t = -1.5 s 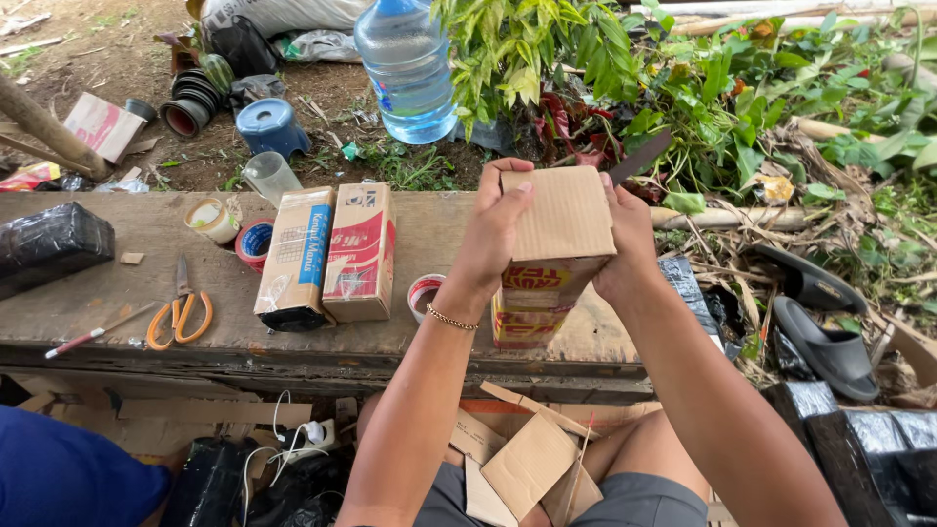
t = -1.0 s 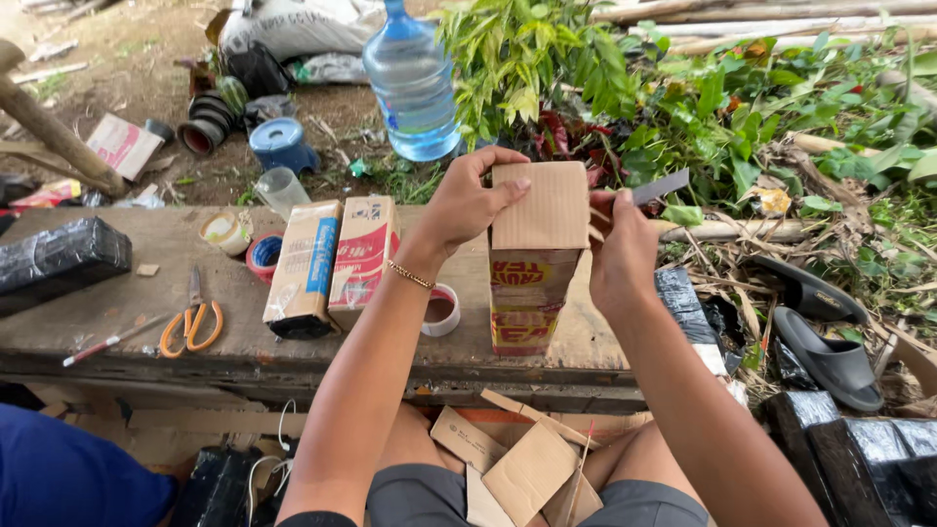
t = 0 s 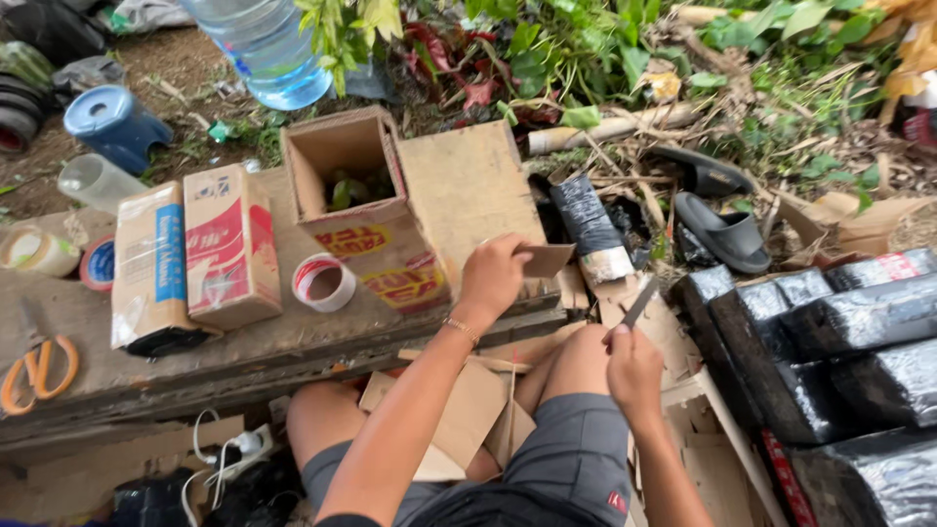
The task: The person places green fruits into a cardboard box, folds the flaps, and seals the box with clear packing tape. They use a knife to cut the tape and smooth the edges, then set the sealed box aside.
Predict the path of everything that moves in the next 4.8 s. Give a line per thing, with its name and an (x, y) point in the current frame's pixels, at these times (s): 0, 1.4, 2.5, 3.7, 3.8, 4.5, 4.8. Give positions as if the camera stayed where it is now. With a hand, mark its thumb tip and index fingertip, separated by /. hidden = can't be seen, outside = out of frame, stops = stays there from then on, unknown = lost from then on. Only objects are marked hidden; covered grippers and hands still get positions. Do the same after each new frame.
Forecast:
square cardboard lid piece: (545, 259) (532, 267) (538, 265) (526, 263) stops
knife with dark blade: (638, 305) (554, 236) (549, 258) (542, 269) (538, 252) (539, 282) (537, 264)
left hand: (528, 252)/(531, 243) (513, 264)/(516, 254) (531, 267)/(528, 268) (524, 258)/(516, 259) stops
right hand: (624, 328)/(610, 341) (553, 260)/(563, 275) (545, 290)/(556, 298) (541, 294)/(551, 312) (538, 281)/(548, 295) (538, 309)/(548, 327) (535, 292)/(548, 310)

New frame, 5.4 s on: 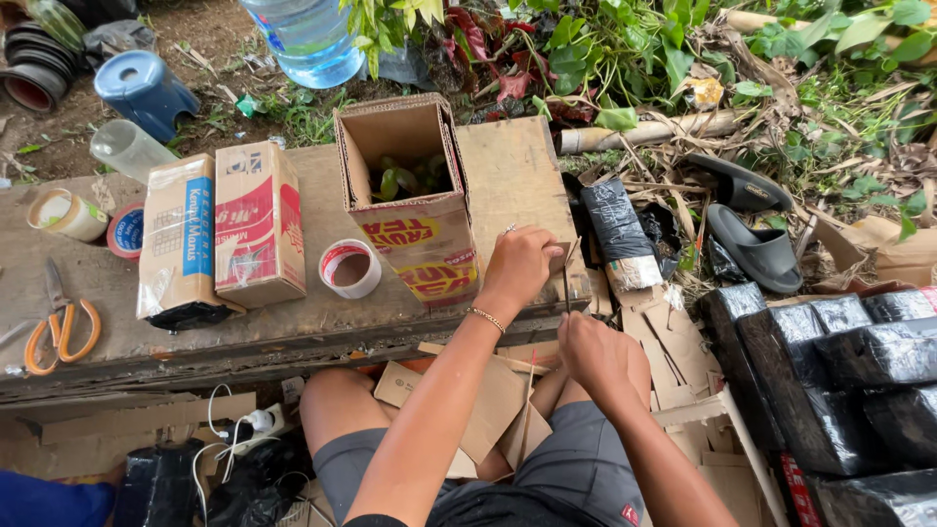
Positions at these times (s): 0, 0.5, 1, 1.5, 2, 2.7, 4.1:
square cardboard lid piece: (558, 255) (556, 250) (559, 261) (592, 287) (587, 368) (568, 283) (563, 276)
knife with dark blade: (567, 287) (562, 247) (561, 293) (612, 299) (689, 309) (622, 300) (576, 270)
left hand: (559, 250)/(553, 249) (558, 251)/(553, 251) (559, 249)/(552, 247) (583, 256)/(575, 248) (597, 325)/(583, 304) (557, 279)/(568, 279) (559, 271)/(557, 276)
right hand: (563, 316)/(574, 337) (559, 276)/(568, 295) (560, 319)/(569, 334) (565, 342)/(574, 354) (659, 331)/(623, 348) (608, 317)/(603, 336) (570, 294)/(579, 307)

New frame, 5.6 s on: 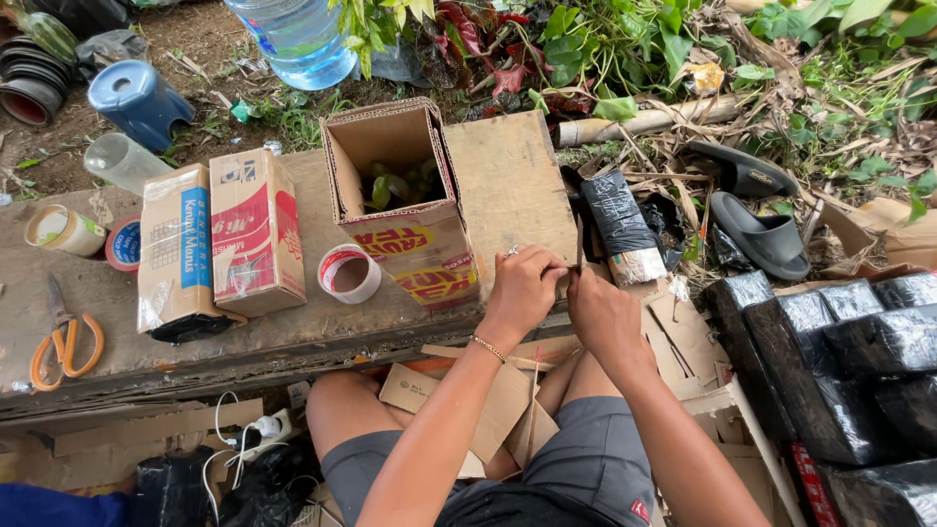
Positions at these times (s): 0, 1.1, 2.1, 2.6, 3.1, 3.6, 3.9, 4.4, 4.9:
knife with dark blade: (580, 246) (576, 256) (574, 309) (575, 302) (574, 259) (573, 295) (571, 308) (566, 276) (562, 299)
right hand: (575, 278)/(584, 289) (573, 283)/(582, 292) (570, 337)/(575, 355) (570, 327)/(570, 339) (568, 285)/(578, 301) (569, 316)/(579, 333) (568, 332)/(578, 349) (562, 305)/(575, 318) (561, 321)/(573, 335)

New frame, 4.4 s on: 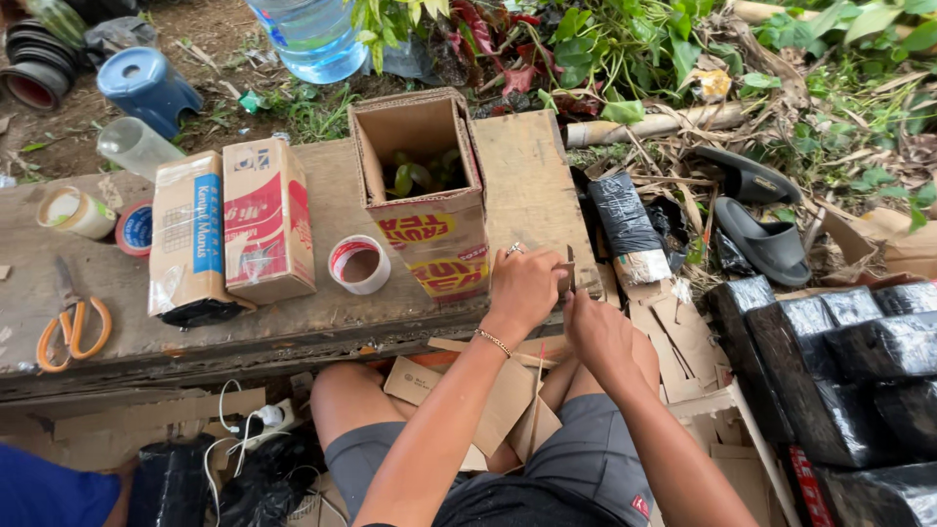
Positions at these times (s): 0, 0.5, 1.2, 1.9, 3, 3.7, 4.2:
square cardboard lid piece: (562, 271) (560, 268) (472, 343) (468, 374) hidden (442, 136) (395, 168)
knife with dark blade: (571, 271) (566, 294) (513, 262) hidden hidden hidden hidden
crumpled black plastic bag: (277, 468) (277, 468) (277, 468) (277, 468) (249, 499) (221, 499) (65, 312)
left hand: (563, 274)/(559, 274) (558, 269)/(556, 263) (449, 336)/(453, 326) (452, 411)/(429, 404) (228, 513)/outside (178, 526)/(189, 504) (89, 329)/(42, 349)
right hand: (567, 299)/(579, 312) (566, 315)/(576, 329) (532, 290)/(549, 291) (456, 423)/(466, 369) (391, 289)/(398, 258) (455, 182)/(449, 134) (405, 211)/(381, 146)

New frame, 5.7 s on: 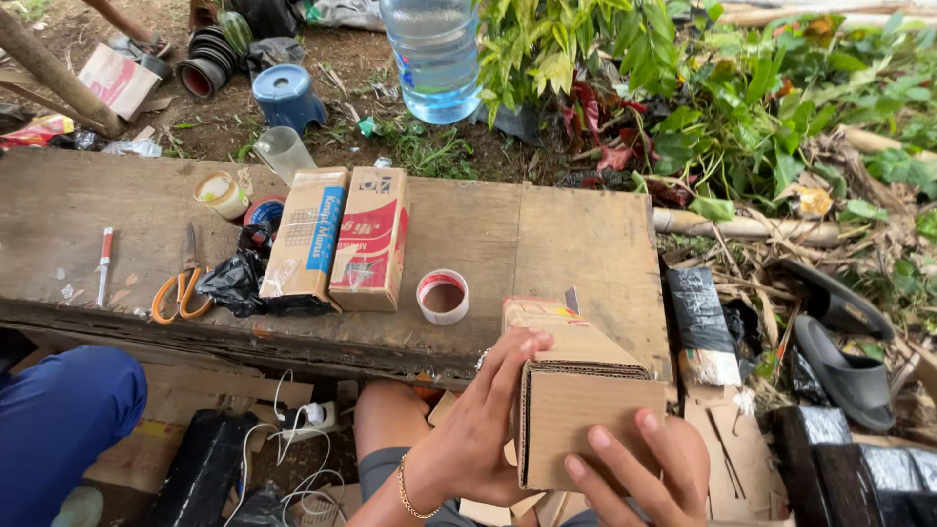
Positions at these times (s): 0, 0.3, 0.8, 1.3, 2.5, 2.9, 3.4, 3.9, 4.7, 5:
square cardboard lid piece: (591, 429) (586, 443) (618, 443) (591, 432) (571, 275) (561, 223) (553, 205) (543, 212) (529, 205) (529, 205)
tall Fruit Tea cardboard box: (564, 348) (556, 353) (557, 357) (551, 351) (548, 288) (540, 285) (539, 273) (525, 264) stops
clear packing tape roll with red and white core: (442, 296) (442, 296) (442, 296) (442, 296) (442, 296) (442, 296) (442, 296) (442, 296) (453, 335) (514, 406)
left hand: (562, 472)/(532, 341) (558, 481)/(541, 367) (574, 461)/(526, 362) (587, 456)/(527, 370) (562, 349)/(527, 205) (548, 277)/(530, 175) (534, 251)/(505, 136) (438, 213)/(428, 186) (467, 371)/(449, 303) (526, 457)/(500, 356)
right hand: (588, 464)/(574, 453) (596, 486)/(580, 474) (583, 498)/(628, 448) (555, 482)/(599, 431) (601, 326)/(603, 285) (597, 283)/(592, 237) (577, 253)/(582, 214) (566, 255)/(572, 201) (523, 444)/(532, 412) (511, 453)/(515, 422)

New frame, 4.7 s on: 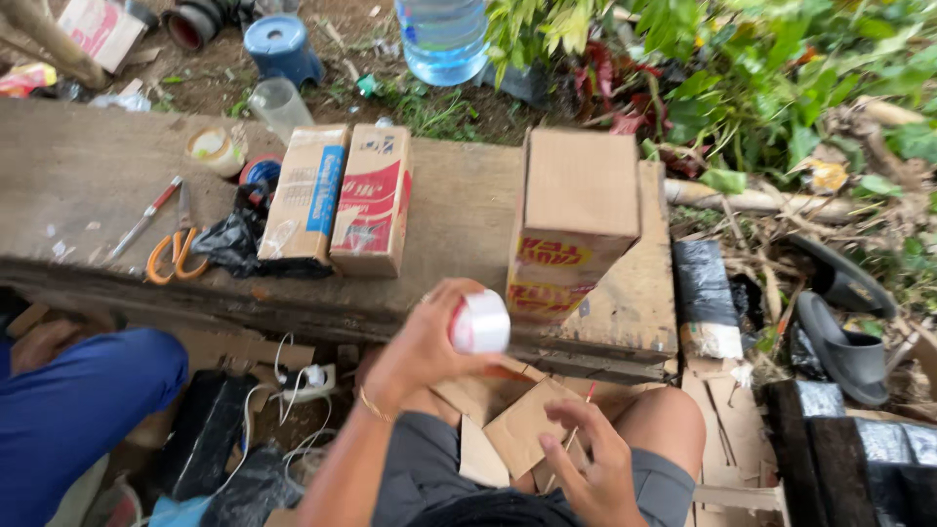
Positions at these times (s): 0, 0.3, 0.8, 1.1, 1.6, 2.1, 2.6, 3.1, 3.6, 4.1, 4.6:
clear packing tape roll with red and white core: (479, 324) (534, 401) (620, 401) (602, 386) (568, 380) (562, 388) (550, 439) (560, 435) (604, 406) (601, 407) (667, 423)
left hand: (492, 361)/(478, 291) (553, 454)/(534, 351) (586, 450)/(574, 392) (567, 426)/(558, 396) (545, 405)/(531, 399) (537, 408)/(527, 375) (516, 391)/(523, 388) (524, 373)/(528, 380) (498, 331)/(499, 338) (507, 325)/(491, 337) (512, 304)/(494, 315)
right hand: (545, 439)/(555, 407) (533, 448)/(539, 417) (609, 437)/(606, 427) (588, 421)/(597, 413) (576, 428)/(580, 408) (568, 433)/(571, 414) (558, 485)/(569, 461) (579, 478)/(599, 444) (615, 385)/(631, 356) (613, 439)/(603, 399) (679, 434)/(724, 375)

